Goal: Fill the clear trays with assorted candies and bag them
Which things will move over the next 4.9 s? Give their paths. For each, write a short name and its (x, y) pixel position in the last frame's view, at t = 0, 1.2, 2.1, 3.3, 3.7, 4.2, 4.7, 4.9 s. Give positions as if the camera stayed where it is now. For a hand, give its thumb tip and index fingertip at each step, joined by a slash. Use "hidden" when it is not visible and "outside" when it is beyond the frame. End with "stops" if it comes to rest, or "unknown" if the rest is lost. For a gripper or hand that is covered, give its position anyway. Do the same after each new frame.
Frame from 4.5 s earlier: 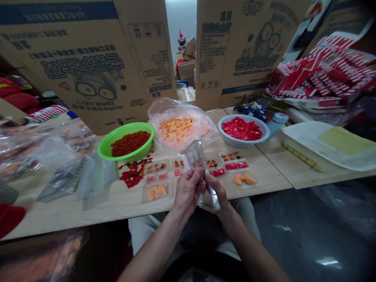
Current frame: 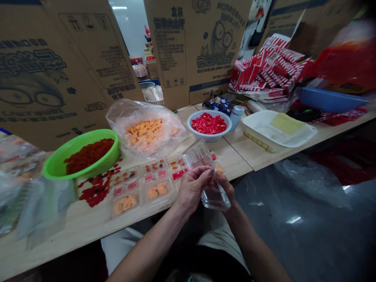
clear tray of assorted candies: (179, 173) (179, 173) (179, 173) (176, 172) (179, 171) (182, 173) (175, 180) (175, 180)
clear tray of assorted candies: (216, 164) (216, 164) (202, 164) (206, 162) (208, 163) (217, 160) (210, 168) (210, 168)
clear plastic tray lid: (205, 174) (200, 166) hidden hidden hidden hidden hidden hidden
stack of clear plastic lids: (207, 178) (245, 156) (253, 158) stops
left hand: (214, 172)/(213, 171) (197, 165)/(196, 167) (185, 197)/(185, 179) (182, 194)/(185, 184) (187, 191)/(192, 183) (194, 194)/(198, 180) (174, 192)/(171, 177) (139, 189)/(142, 179)
right hand: (215, 172)/(212, 184) (239, 155)/(242, 146) (207, 166)/(204, 157) (201, 167)/(204, 157) (207, 164)/(209, 155) (216, 165)/(217, 155) (164, 179)/(163, 170) (156, 184)/(156, 174)

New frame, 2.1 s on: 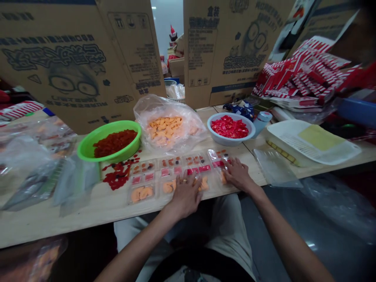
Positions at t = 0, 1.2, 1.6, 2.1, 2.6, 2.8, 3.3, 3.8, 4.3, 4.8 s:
clear tray of assorted candies: (222, 165) (228, 164) (229, 165) (237, 164) (233, 171) stops
left hand: (200, 195)/(201, 178) (197, 192)/(200, 183) (203, 190)/(208, 183) (210, 195)/(215, 182) (189, 188)/(187, 174) (157, 180)/(160, 172) (153, 185)/(155, 175) (141, 187)/(143, 176) (77, 205)/(83, 200) (87, 209)/(89, 212)
right hand: (224, 168)/(221, 159) (219, 168)/(222, 159) (225, 167)/(226, 158) (234, 169)/(234, 159) (182, 175)/(180, 166) (172, 178)/(172, 168) (166, 182)/(163, 170) (182, 176)/(181, 165) (165, 190)/(160, 180) (171, 179)/(172, 170)

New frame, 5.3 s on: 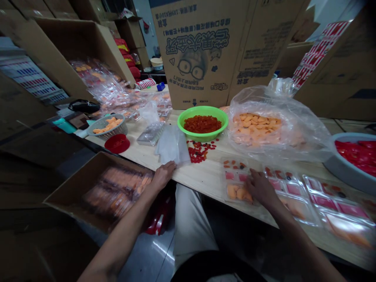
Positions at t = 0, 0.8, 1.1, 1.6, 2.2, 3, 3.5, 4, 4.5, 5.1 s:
clear tray of assorted candies: (238, 182) (238, 177) (240, 179) (246, 182) (273, 229) (271, 228) (267, 209) (243, 190) (235, 186) (226, 171)
small clear plastic bag: (171, 148) (176, 149) (219, 167) (218, 170) (225, 178) (237, 177) (245, 178) (237, 168) (230, 173) (223, 169)
left hand: (173, 169)/(177, 167) (179, 164)/(179, 155) (224, 182)/(228, 172) (218, 167)/(220, 166) (230, 180)/(232, 175) (234, 178)/(245, 165) (227, 179)/(252, 175) (222, 189)/(242, 181) (234, 214)/(239, 199) (222, 194)/(226, 182)
right hand: (249, 179)/(250, 170) (242, 176)/(250, 171) (244, 177)/(251, 171) (245, 175)/(245, 174) (262, 203)/(256, 199) (262, 199)/(255, 198) (265, 191)/(265, 191) (254, 179)/(254, 168) (241, 178)/(237, 170) (233, 210)/(222, 201)

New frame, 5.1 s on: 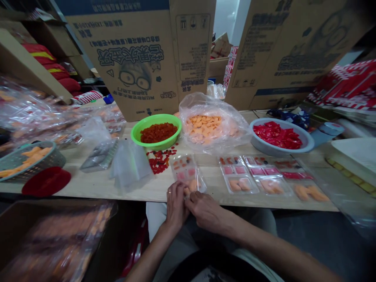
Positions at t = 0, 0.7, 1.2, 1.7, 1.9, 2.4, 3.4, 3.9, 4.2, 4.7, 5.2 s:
clear tray of assorted candies: (187, 175) (203, 134) stops
clear tray of assorted candies: (236, 175) (234, 169) (224, 171) (224, 180) (224, 184) (225, 184) (248, 188) (211, 193) (216, 180) (234, 195) (221, 224)
small clear plastic bag: (187, 172) (203, 134) stops
small clear plastic bag: hidden hidden hidden hidden (130, 163) (130, 166) (198, 182) (199, 169) (193, 180) (197, 172) (209, 173)
left hand: (187, 198)/(187, 186) (207, 138)/(214, 135) (235, 191)/(235, 176) (204, 201)/(204, 186) (145, 182)/(145, 177) (131, 190)/(138, 185) (200, 189)/(202, 188) (195, 187)/(198, 185) (184, 193)/(184, 197) (185, 183)/(190, 171) (194, 187)/(201, 174)
right hand: (197, 210)/(187, 206) (236, 178)/(225, 169) (236, 174)/(236, 167) unknown

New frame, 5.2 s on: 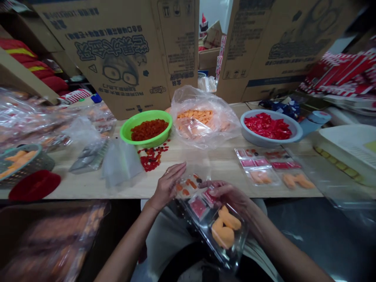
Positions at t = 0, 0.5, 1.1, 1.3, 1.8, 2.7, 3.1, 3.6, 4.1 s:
clear tray of assorted candies: (210, 217) (209, 203) (200, 194) (199, 202) (196, 198) (195, 183) (193, 184) (187, 181) (178, 175)
small clear plastic bag: (194, 168) (191, 171) (192, 167) (185, 167) (183, 164) (188, 166) (186, 167) (181, 170) (175, 173)
left hand: (181, 184)/(187, 170) (176, 181)/(184, 168) (178, 190)/(190, 174) (179, 183)/(183, 167) (176, 174)/(177, 166) (201, 212)/(201, 188) (198, 208)/(197, 196) (194, 202)/(180, 188) (183, 199)/(185, 188)
right hand: (211, 196)/(202, 188) (212, 191)/(206, 185) (204, 183)/(200, 167) (200, 187)/(195, 173) (196, 183)/(195, 167) (206, 176)/(205, 170) (187, 170)/(184, 167) (183, 184)/(181, 182) (188, 210)/(179, 204)

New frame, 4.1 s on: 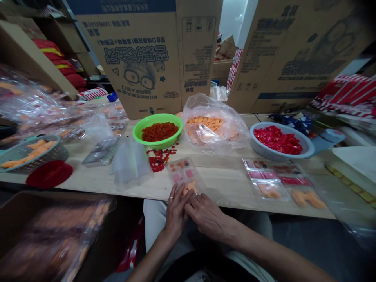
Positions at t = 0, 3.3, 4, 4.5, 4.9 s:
clear tray of assorted candies: (264, 179) (266, 178) (236, 178) stops
right hand: (194, 215)/(185, 208) (264, 182)/(261, 173) (233, 186)/(232, 175) (234, 186)/(233, 175) unknown

